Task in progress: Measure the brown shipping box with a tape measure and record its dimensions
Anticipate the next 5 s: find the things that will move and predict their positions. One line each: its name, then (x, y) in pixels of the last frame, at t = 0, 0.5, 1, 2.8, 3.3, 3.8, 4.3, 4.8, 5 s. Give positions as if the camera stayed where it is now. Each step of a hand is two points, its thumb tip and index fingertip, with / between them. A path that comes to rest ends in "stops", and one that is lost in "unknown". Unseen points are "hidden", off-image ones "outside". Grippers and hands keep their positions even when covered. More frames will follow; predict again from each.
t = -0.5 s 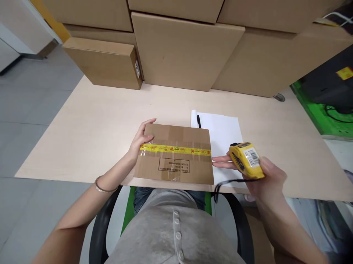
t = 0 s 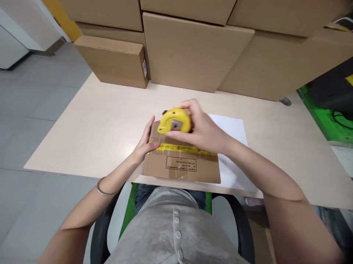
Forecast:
brown shipping box with yellow tape: (182, 154) (182, 154) (182, 153) (183, 152) (184, 148) (185, 134) (185, 140) stops
yellow tape measure: (175, 122) (178, 128) (235, 136) (203, 107) (249, 123) (257, 151) (165, 109) (161, 110) (179, 110)
left hand: (158, 142)/(156, 119) (159, 142)/(154, 115) (159, 141)/(151, 114) (156, 140)/(153, 122) (144, 129)/(156, 121) (135, 120)/(152, 111) (137, 102)/(154, 104) (147, 112)/(154, 112) (148, 113)/(156, 109)
right hand: (167, 135)/(175, 112) (175, 137)/(171, 122) (228, 145)/(229, 133) (193, 120)/(202, 110) (239, 124)/(233, 120) (248, 152)/(247, 144) (160, 121)/(160, 104) (161, 121)/(150, 105) (176, 123)/(170, 104)

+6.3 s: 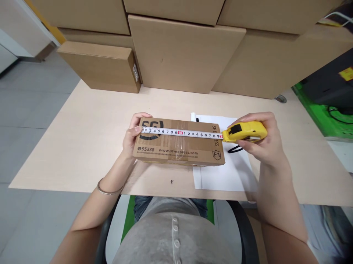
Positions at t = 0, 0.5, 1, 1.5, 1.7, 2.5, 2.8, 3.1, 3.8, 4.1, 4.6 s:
brown shipping box with yellow tape: (179, 142) (179, 144) (183, 144) (175, 158) (180, 158) (181, 157) (179, 157) (178, 156) (178, 156) (153, 152) (167, 157)
yellow tape measure: (246, 132) (207, 123) (257, 120) (220, 101) (203, 104) (178, 109) (204, 112) (220, 118) (219, 117) (206, 126) (167, 143)
left hand: (141, 125)/(148, 119) (140, 125)/(148, 119) (137, 148)/(147, 118) (162, 216)/(156, 163) (180, 202)/(173, 176) (171, 128)/(171, 108) (168, 125)/(167, 99) (166, 125)/(168, 102) (166, 126)/(160, 99) (136, 123)/(136, 108) (151, 141)/(150, 132)
right hand: (229, 142)/(241, 123) (197, 137)/(197, 115) (240, 128)/(259, 102) (218, 102)/(219, 87) (196, 106)/(201, 91) (173, 119)/(166, 96) (195, 121)/(192, 100) (211, 126)/(214, 107) (206, 126)/(211, 102) (198, 133)/(205, 110) (160, 144)/(165, 135)

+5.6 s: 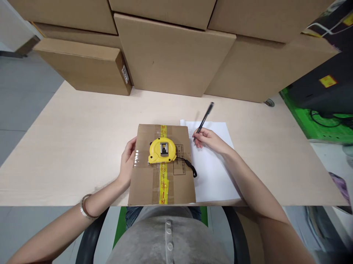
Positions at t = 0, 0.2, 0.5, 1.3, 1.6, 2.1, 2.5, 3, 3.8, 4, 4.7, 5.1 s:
black pen: (205, 119) (213, 136) (212, 133) (211, 130) (212, 130) (215, 130) (211, 131) (212, 129) (212, 129) (212, 129) (211, 127) (197, 123)
left hand: (141, 149)/(141, 142) (141, 149)/(140, 143) (142, 150)/(140, 143) (142, 147)/(140, 140) (142, 148)/(139, 141) (139, 138)/(139, 132) (139, 126)/(146, 123) (140, 129)/(149, 126) (140, 129)/(147, 130) (140, 129)/(147, 130) (142, 129)/(145, 134) (142, 129)/(145, 133)
right hand: (191, 135)/(194, 139) (188, 140)/(194, 137) (189, 140)/(194, 139) (188, 139)/(195, 140) (189, 139)/(196, 140) (190, 136)/(198, 137) (189, 138)/(196, 139) (190, 138)/(197, 139) (191, 138)/(198, 139) (191, 138)/(198, 138) (192, 139)/(198, 138) (191, 133)/(202, 140)

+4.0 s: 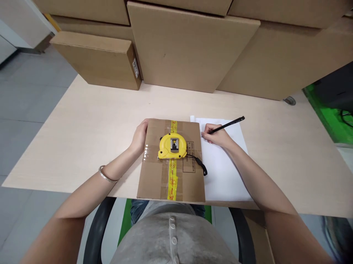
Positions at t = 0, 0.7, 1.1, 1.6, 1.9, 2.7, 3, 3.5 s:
brown shipping box with yellow tape: (172, 159) (172, 160) (172, 160) (172, 158) (172, 158) (172, 156) (165, 144) (175, 155)
yellow tape measure: (173, 147) (173, 147) (173, 147) (173, 147) (172, 146) (203, 102) (229, 104) (253, 161)
black pen: (224, 126) (224, 124) (209, 119) (209, 125) stops
left hand: (149, 123)/(156, 125) (151, 124)/(153, 128) (150, 123)/(154, 128) (140, 118)/(145, 116) (155, 213)/(126, 169) (153, 196)/(141, 159) (128, 158)/(127, 151) (126, 139)/(146, 127)
right hand: (201, 135)/(208, 136) (201, 136)/(208, 135) (200, 130)/(212, 138) (204, 125)/(211, 130) (167, 158)/(172, 140) (189, 110)/(195, 100) (211, 106)/(220, 97) (235, 160)/(240, 150)

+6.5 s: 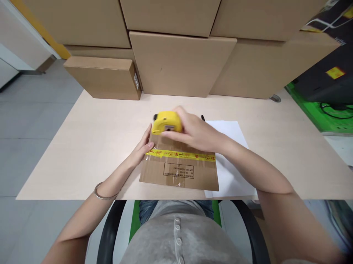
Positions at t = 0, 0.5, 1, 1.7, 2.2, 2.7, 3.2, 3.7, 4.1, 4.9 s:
brown shipping box with yellow tape: (179, 158) (179, 158) (178, 158) (180, 143) (179, 148) (182, 143) (182, 143) (177, 146) (183, 150) (184, 153)
yellow tape measure: (167, 123) (249, 137) (236, 148) (232, 127) (154, 131) (237, 119) (233, 117) (190, 106) (215, 109) (165, 109)
right hand: (162, 133)/(174, 124) (240, 133)/(240, 135) (230, 143)/(224, 146) (225, 135)/(229, 128) (150, 147)/(155, 136) (230, 128)/(238, 118) (222, 128)/(233, 118) (181, 124)/(191, 108) (208, 114)/(216, 108) (159, 122)/(166, 110)

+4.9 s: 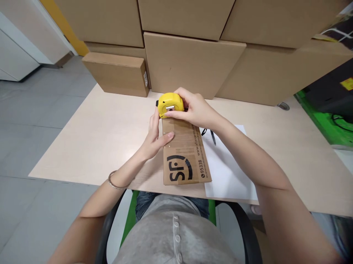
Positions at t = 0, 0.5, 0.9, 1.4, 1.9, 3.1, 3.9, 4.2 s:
brown shipping box with yellow tape: (185, 149) (183, 147) (180, 146) (172, 150) (175, 151) (178, 151) stops
yellow tape measure: (170, 106) (213, 106) (212, 106) (180, 133) (174, 144) (177, 146) stops
black pen: (213, 136) (213, 136) (213, 136) (213, 136) (213, 136) (233, 134) stops
left hand: (174, 134)/(165, 105) (171, 135)/(167, 105) (170, 133)/(161, 104) (149, 137)/(144, 123) (154, 139)/(156, 126) (163, 122)/(166, 122) stops
right hand: (164, 116)/(171, 105) (205, 115)/(212, 105) (203, 115)/(211, 106) (178, 136)/(179, 122) (175, 138)/(178, 130) (204, 136)/(212, 137) (203, 137)/(214, 140) (204, 138)/(214, 140)

